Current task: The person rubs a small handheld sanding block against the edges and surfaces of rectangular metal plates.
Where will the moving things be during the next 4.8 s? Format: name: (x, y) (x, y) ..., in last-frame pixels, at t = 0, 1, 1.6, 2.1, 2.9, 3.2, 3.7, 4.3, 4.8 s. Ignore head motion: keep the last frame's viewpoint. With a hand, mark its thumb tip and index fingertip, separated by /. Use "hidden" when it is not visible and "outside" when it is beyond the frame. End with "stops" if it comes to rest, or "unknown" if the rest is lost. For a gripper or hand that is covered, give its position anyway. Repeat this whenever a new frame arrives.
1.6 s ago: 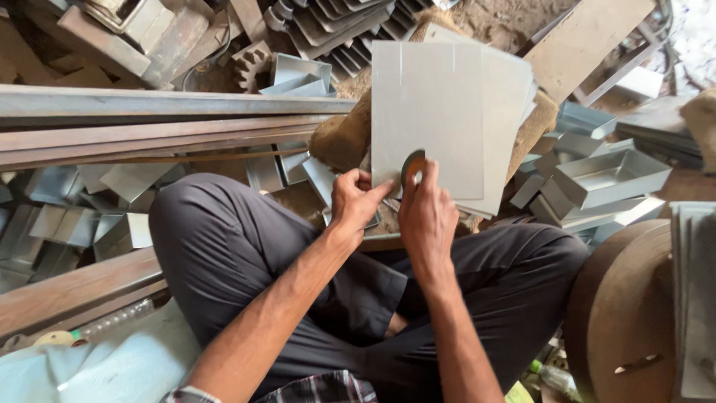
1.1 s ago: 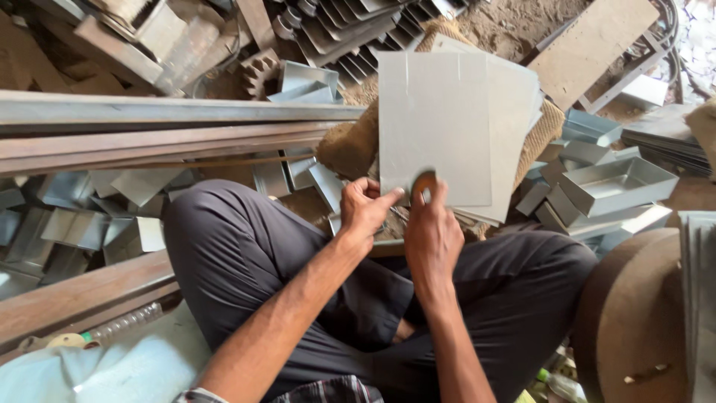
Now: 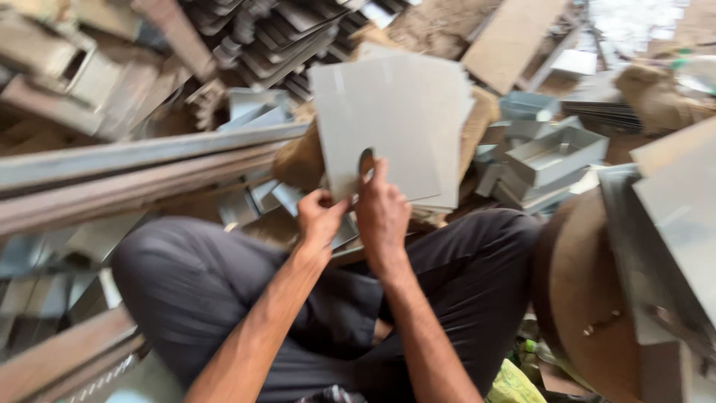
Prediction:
rectangular scribed metal plate: (375, 132) (375, 132) (375, 132) (375, 132) (372, 138) (391, 139) (384, 146) (404, 179) (407, 180)
broken green and orange abrasive disc: (367, 165) (380, 189) (379, 175) (379, 175) (405, 199) (446, 199) (479, 196) (424, 196) (352, 168)
small square metal template: (342, 193) (353, 191) (354, 197) (353, 197) (335, 193) (329, 186) (323, 168) (326, 172) (331, 173)
left hand: (350, 198)/(342, 200) (360, 194)/(350, 197) (361, 197)/(352, 200) (360, 199)/(353, 203) (339, 194)/(326, 194) (333, 188)/(314, 176) (326, 173)/(313, 155) (333, 179)/(328, 159) (335, 179)/(329, 165)
right hand: (359, 183)/(377, 170) (376, 203)/(391, 190) (374, 187)/(388, 177) (374, 187)/(388, 175) (401, 205)/(404, 192) (438, 198)/(442, 192) (473, 196)/(472, 188) (421, 203)/(424, 199) (358, 182)/(362, 173)

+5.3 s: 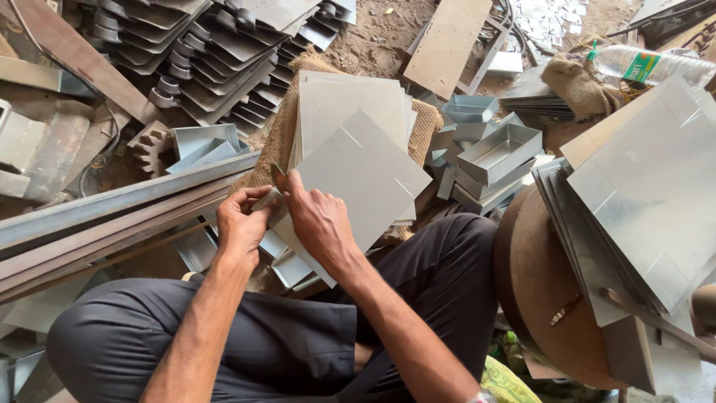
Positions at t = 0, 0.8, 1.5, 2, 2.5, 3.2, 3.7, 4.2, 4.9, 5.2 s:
rectangular scribed metal plate: (348, 196) (349, 195) (350, 193) (352, 194) (350, 190) (349, 192) (348, 188) (348, 191) (337, 176) (342, 165)
broken green and orange abrasive disc: (280, 179) (276, 172) (295, 189) (295, 190) (289, 190) (276, 177) (283, 185) (288, 190) (411, 154) (415, 151)
small square metal template: (266, 200) (269, 201) (273, 200) (274, 198) (273, 200) (270, 201) (272, 197) (272, 200) (241, 182) (252, 176)
left hand: (277, 201)/(271, 189) (284, 198)/(278, 187) (285, 199)/(277, 187) (285, 200)/(276, 186) (282, 198)/(273, 186) (281, 196)/(276, 187) (282, 196)/(271, 190) (281, 197)/(270, 188) (238, 179)/(236, 180) (249, 172)/(250, 176)
right hand: (289, 193)/(297, 184) (288, 188)/(294, 176) (304, 206)/(311, 196) (308, 207)/(311, 195) (296, 203)/(303, 195) (284, 189)/(292, 179) (290, 198)/(298, 185) (294, 200)/(302, 189) (411, 157)/(414, 157) (415, 156)/(418, 159)

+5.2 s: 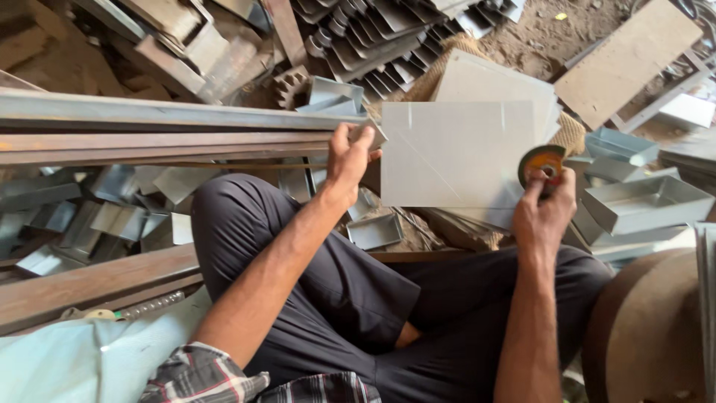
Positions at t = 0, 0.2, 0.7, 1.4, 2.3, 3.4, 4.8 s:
broken green and orange abrasive disc: (541, 168) (537, 170) (526, 165) (526, 168) (525, 172) (501, 174) (501, 174)
small square metal template: (370, 134) (375, 144) (377, 146) (389, 159) (396, 177) (393, 176) (386, 184)
left hand: (370, 130)/(368, 133) (380, 143)/(376, 146) (383, 139)/(380, 142) (381, 165)/(373, 146) (389, 174)/(381, 167) (382, 174)/(373, 167) (377, 181)/(368, 175)
right hand: (538, 172)/(539, 178) (539, 172)/(542, 174) (523, 168)/(529, 166) (522, 172)/(528, 173) (523, 175)/(531, 181) (564, 209)/(597, 198) (566, 211)/(595, 194)

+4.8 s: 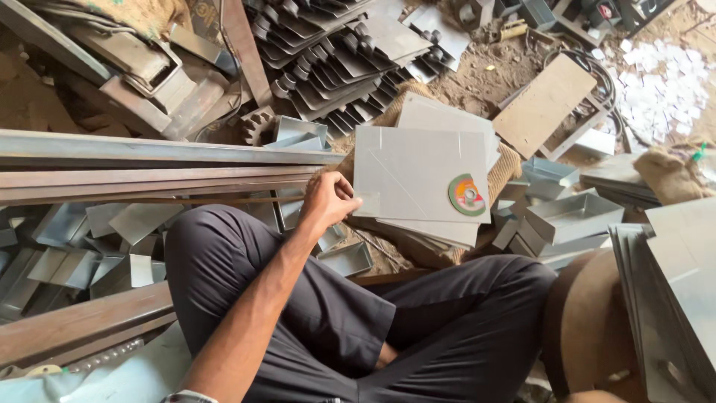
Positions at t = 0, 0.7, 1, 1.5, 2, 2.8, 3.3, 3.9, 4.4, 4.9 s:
broken green and orange abrasive disc: (467, 195) (467, 195) (467, 195) (467, 195) (467, 195) (467, 195) (467, 195) (478, 186) (483, 184) (382, 218)
left hand: (357, 201)/(348, 195) (359, 198)/(351, 190) (356, 182)/(354, 188) (358, 178)/(356, 187) (357, 177)/(355, 185) (362, 181)/(359, 184) (349, 164)/(354, 181) (360, 174)/(355, 188) (373, 198)/(359, 195) (373, 199)/(359, 193)
right hand: (534, 220)/(558, 203) (367, 222)/(369, 192) (366, 217)/(372, 186) (366, 214)/(373, 185) (365, 215)/(374, 185) (375, 218)/(393, 181) (475, 193)/(500, 185) (475, 194)/(499, 183) (474, 193)/(502, 179) (397, 218)/(393, 210)

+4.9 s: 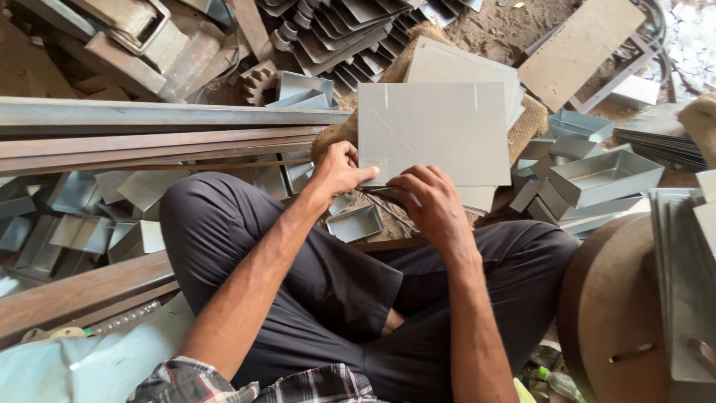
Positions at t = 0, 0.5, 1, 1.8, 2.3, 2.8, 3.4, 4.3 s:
broken green and orange abrasive disc: (383, 190) (380, 189) (403, 172) (375, 192) (421, 171) (402, 157) (426, 173) (410, 171)
right hand: (397, 190)/(393, 181) (398, 188)/(389, 177) (412, 177)/(413, 171) (386, 195)/(383, 188) (424, 175)/(427, 162) (401, 162)/(412, 152) (425, 176)/(432, 163) (410, 177)/(419, 164)

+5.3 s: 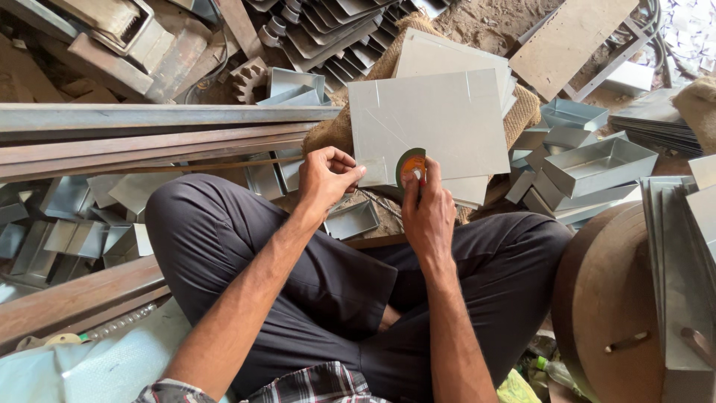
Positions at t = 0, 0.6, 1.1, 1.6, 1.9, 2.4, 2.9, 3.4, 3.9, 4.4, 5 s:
broken green and orange abrasive disc: (412, 168) (411, 167) (409, 168) (395, 174) (388, 156) (376, 153) (382, 153) (382, 158) (384, 159) (388, 155) (390, 172)
left hand: (364, 169)/(354, 166) (365, 167)/(354, 165) (373, 166)/(357, 174) (376, 173)/(356, 173) (376, 178)/(357, 179) (378, 180)/(356, 180) (379, 181)/(358, 181) (380, 180)/(358, 181) (378, 181)/(356, 183) (377, 178)/(357, 180) (376, 183)/(354, 185)
right hand: (413, 174)/(421, 159) (411, 172)/(421, 159) (411, 174)/(420, 161) (389, 178)/(399, 163) (385, 162)/(396, 153) (369, 158)/(382, 151) (376, 156)/(391, 151) (374, 158)/(390, 154) (376, 163)/(395, 153) (383, 162)/(400, 155) (387, 178)/(401, 169)

